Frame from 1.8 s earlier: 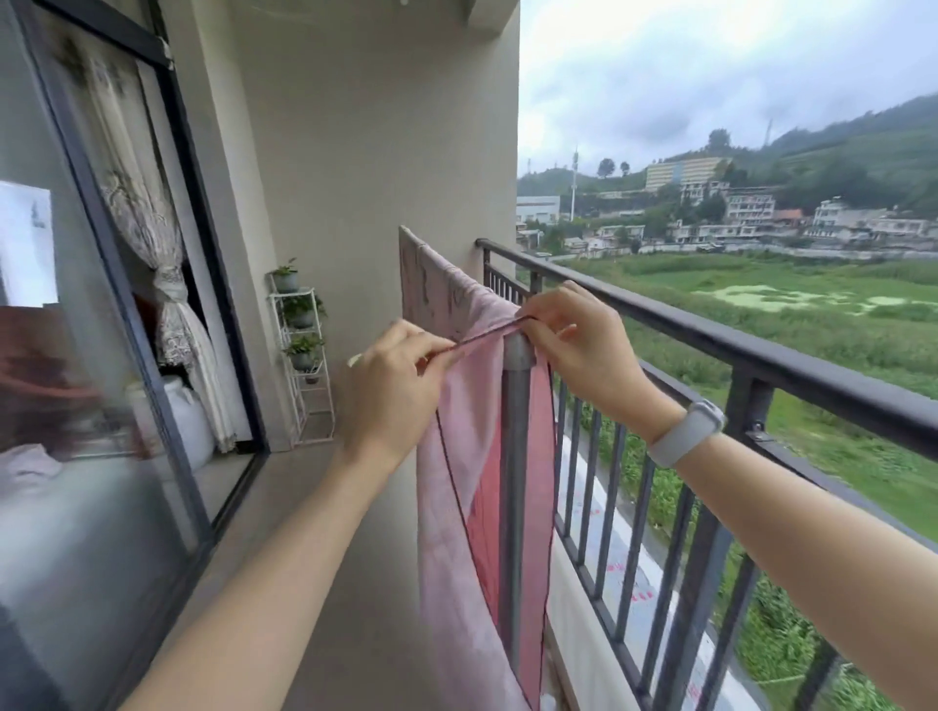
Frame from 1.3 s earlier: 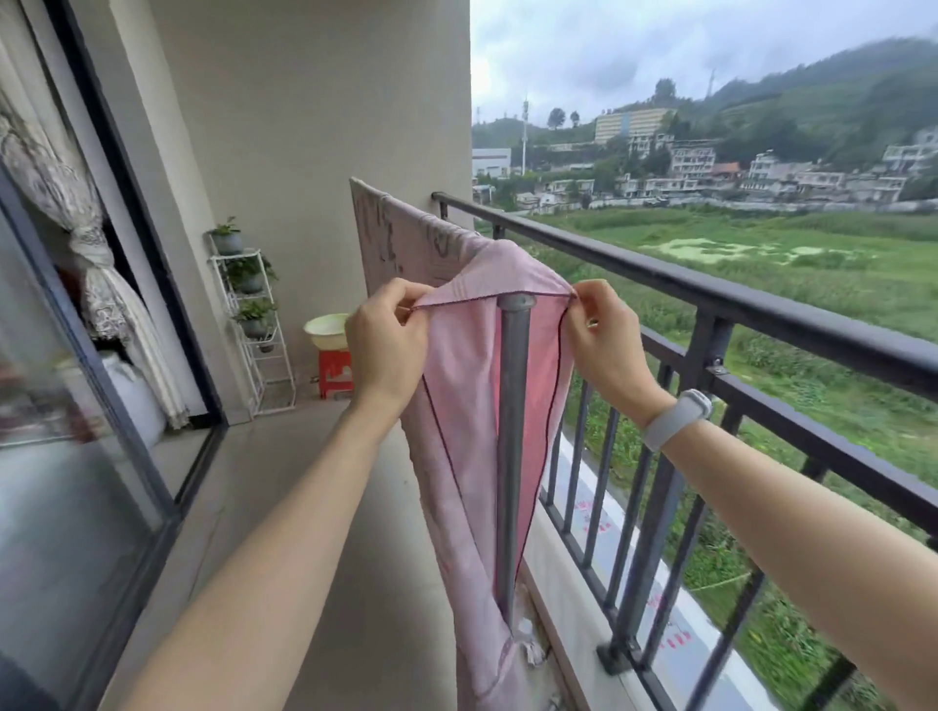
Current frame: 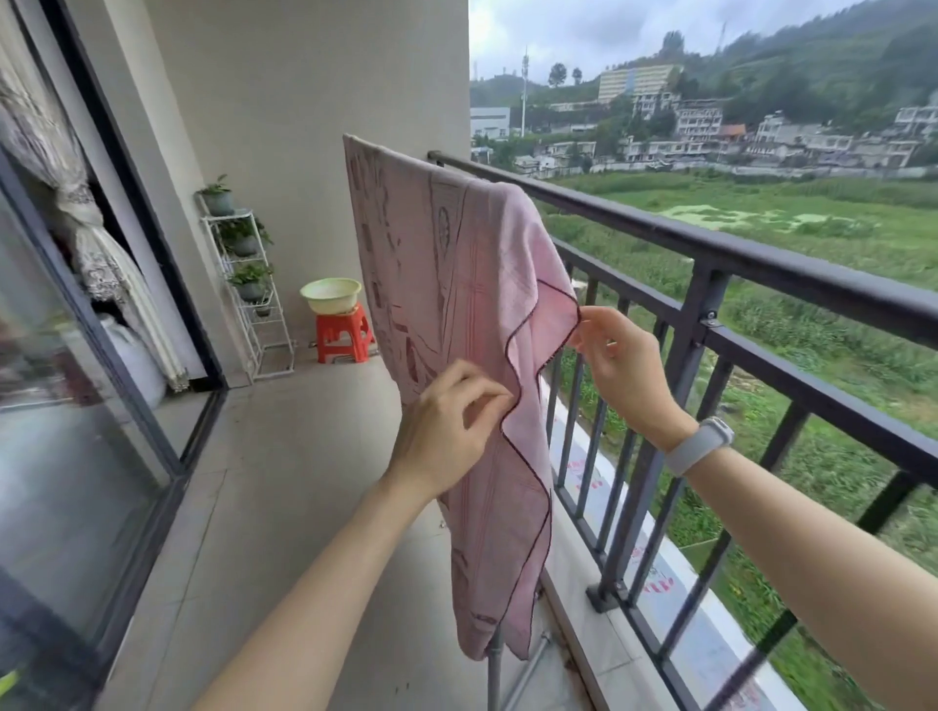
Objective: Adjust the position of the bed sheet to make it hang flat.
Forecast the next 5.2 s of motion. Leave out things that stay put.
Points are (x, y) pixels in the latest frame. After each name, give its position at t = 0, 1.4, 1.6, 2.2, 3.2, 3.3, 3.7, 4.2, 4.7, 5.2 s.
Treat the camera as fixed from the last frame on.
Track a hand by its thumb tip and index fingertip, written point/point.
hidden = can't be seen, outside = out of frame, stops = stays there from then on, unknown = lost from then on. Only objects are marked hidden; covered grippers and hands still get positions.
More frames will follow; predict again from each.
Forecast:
pink floral bed sheet: (454, 337) (407, 321) (403, 322) (425, 350) (415, 312) (392, 314) (348, 319) (348, 321) (347, 276) (369, 250)
left hand: (505, 392)/(503, 397) (439, 445)/(429, 445) (440, 450)/(430, 448) (454, 506)/(452, 463) (487, 436)/(465, 438) (488, 414)/(472, 400) (497, 279)/(492, 282) (495, 205)/(511, 177) (463, 180)/(479, 168) (435, 178)/(447, 160)
right hand: (581, 323)/(569, 319) (489, 541)/(482, 569) (493, 545)/(484, 570) (478, 639)/(479, 659) (501, 540)/(503, 529) (531, 493)/(548, 461) (570, 280)/(571, 296) (627, 261)/(615, 276) (467, 207)/(476, 164) (439, 180)/(454, 174)

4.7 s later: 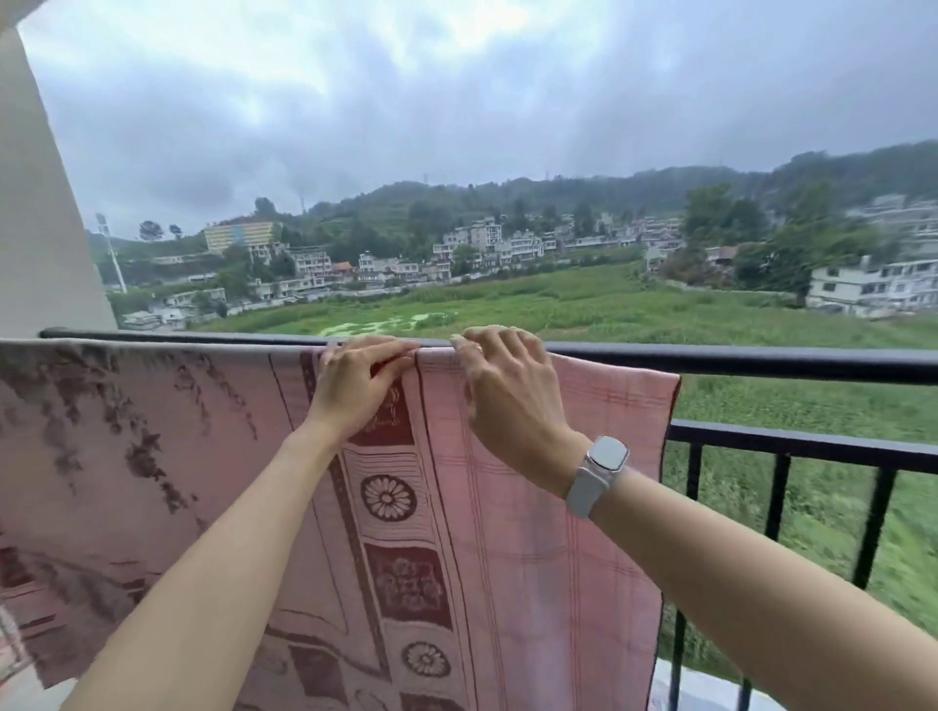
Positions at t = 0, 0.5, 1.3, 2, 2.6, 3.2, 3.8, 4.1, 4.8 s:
pink floral bed sheet: (293, 528) (237, 483) (167, 450) (71, 465) (79, 484) (94, 477) (99, 490) (57, 483) (64, 450)
left hand: (414, 354)/(416, 339) (326, 362)/(339, 340) (188, 356)/(202, 336) (96, 356)/(113, 353) (111, 423)/(92, 392) (88, 444)/(91, 451) (92, 479)/(96, 476) (81, 380)/(78, 357) (44, 333)/(61, 335)
right hand: (476, 377)/(461, 337) (359, 363)/(367, 351) (226, 364)/(233, 342) (160, 368)/(175, 364) (132, 425)/(162, 392) (132, 439)/(158, 444) (121, 492)/(143, 499) (126, 393)/(136, 373) (143, 358)/(157, 341)

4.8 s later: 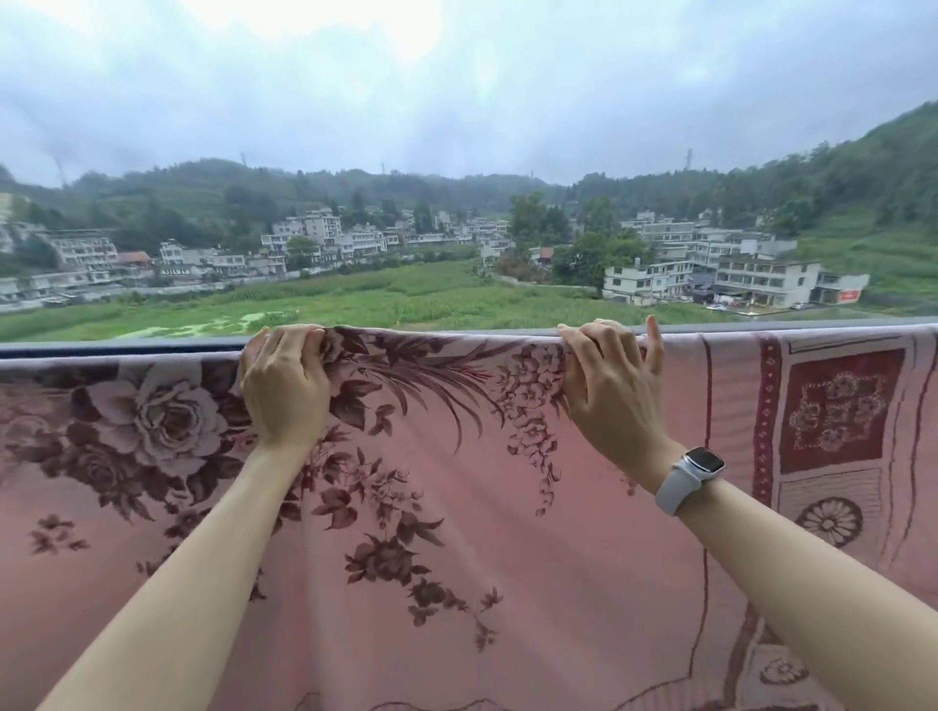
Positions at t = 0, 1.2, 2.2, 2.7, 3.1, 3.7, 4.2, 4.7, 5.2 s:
pink floral bed sheet: (432, 520) (368, 538) (312, 514) (21, 519) outside outside outside outside outside
left hand: (315, 326)/(314, 331) (191, 363)/(183, 349) (247, 394)/(249, 349) outside outside outside outside outside outside
right hand: (571, 357)/(566, 330) (506, 397)/(482, 371) (367, 405)/(367, 351) (62, 389)/(67, 361) outside outside outside outside outside

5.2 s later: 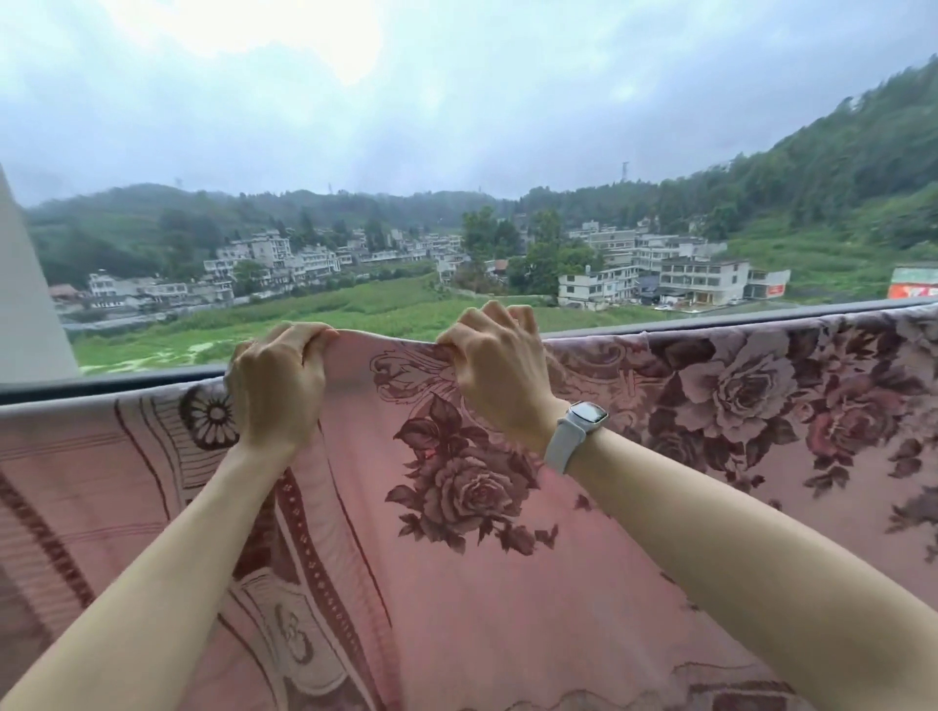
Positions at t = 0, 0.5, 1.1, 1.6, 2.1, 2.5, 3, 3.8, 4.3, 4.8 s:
pink floral bed sheet: (528, 520) (442, 530) (213, 548) (96, 560) outside outside outside (37, 616) (28, 612) (49, 605)
left hand: (327, 328)/(323, 321) (225, 381)/(232, 365) (93, 367)/(105, 357) outside outside outside outside outside outside outside
right hand: (458, 347)/(448, 341) (359, 391)/(348, 348) (147, 375)/(143, 374) outside outside outside outside outside outside (24, 666)/(97, 594)

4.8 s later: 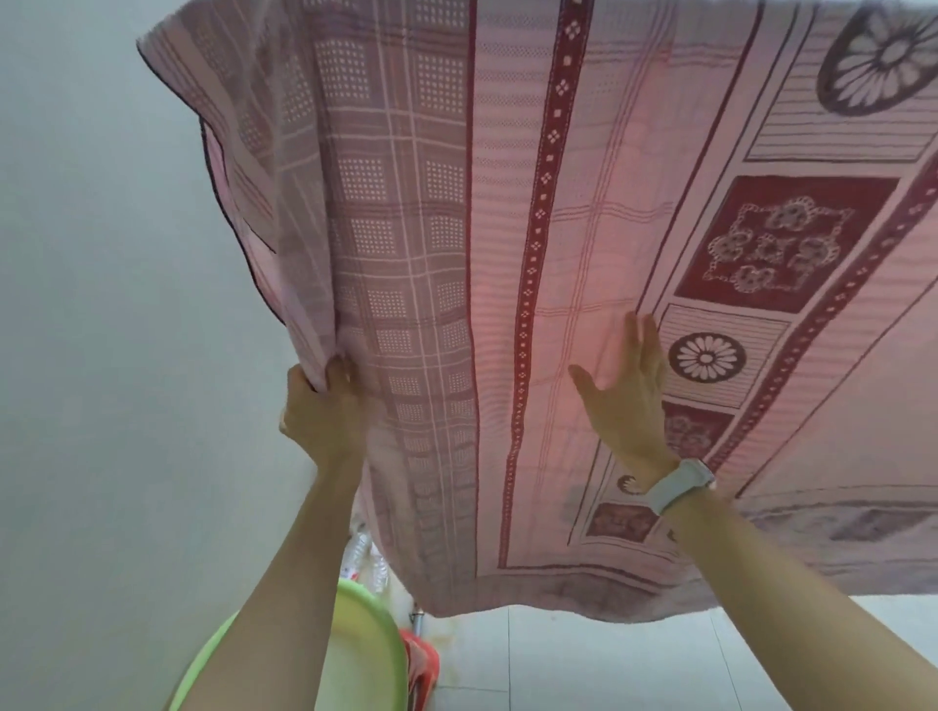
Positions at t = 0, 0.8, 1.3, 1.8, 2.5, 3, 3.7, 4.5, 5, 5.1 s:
pink floral bed sheet: (630, 308) (674, 330) (699, 273) (794, 242) outside outside outside outside outside outside
left hand: (333, 357)/(322, 377) (456, 277)/(451, 246) outside outside/(681, 8) outside outside outside outside outside outside
right hand: (573, 362)/(632, 308) (590, 317)/(570, 288) outside (913, 22)/outside outside outside outside outside outside outside

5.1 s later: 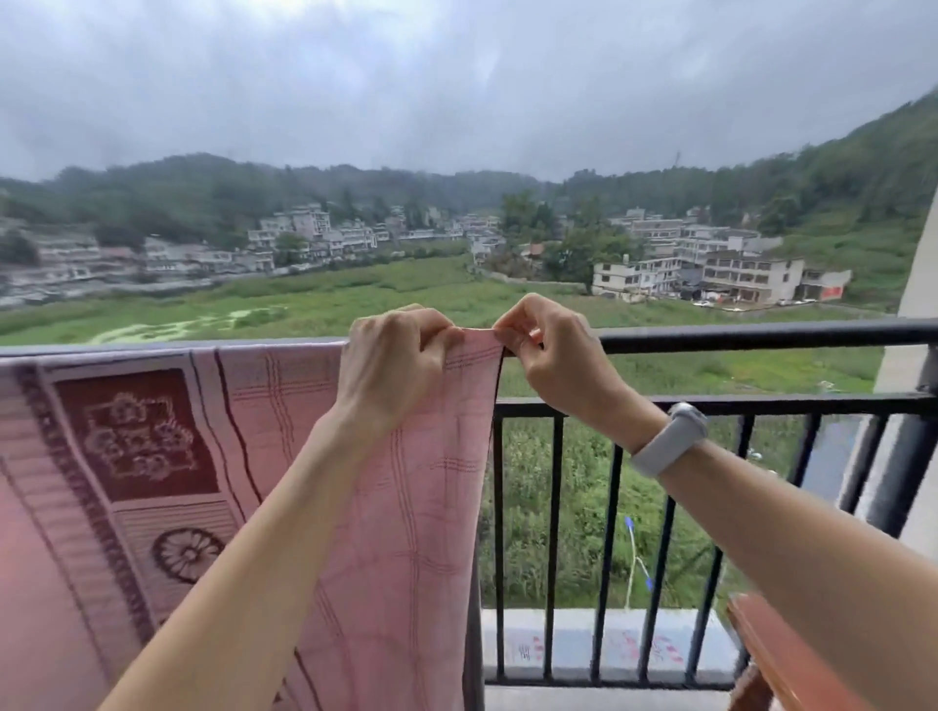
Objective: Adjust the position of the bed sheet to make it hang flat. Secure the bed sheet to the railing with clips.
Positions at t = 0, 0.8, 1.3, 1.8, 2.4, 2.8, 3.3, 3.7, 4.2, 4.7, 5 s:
pink floral bed sheet: (242, 520) (212, 623) (246, 623) outside outside outside outside (312, 518) (326, 548) (354, 556) (369, 556)
white plastic clip: hidden hidden hidden outside outside outside (735, 694) (548, 538) (539, 517) (545, 551) (555, 535)
left hand: (460, 322)/(459, 322) (509, 488)/(465, 482) (513, 499)/(506, 493) outside outside outside (680, 704)/(671, 669) (531, 579)/(521, 566) (513, 501)/(495, 508) (495, 485)/(499, 506) (515, 479)/(515, 529)
right hand: (500, 332)/(493, 332) (475, 437)/(466, 439) (533, 400)/(522, 407) outside outside outside (716, 661)/(716, 660) (525, 545)/(515, 521) (515, 512)/(510, 528) (522, 558)/(499, 530) (546, 516)/(531, 513)

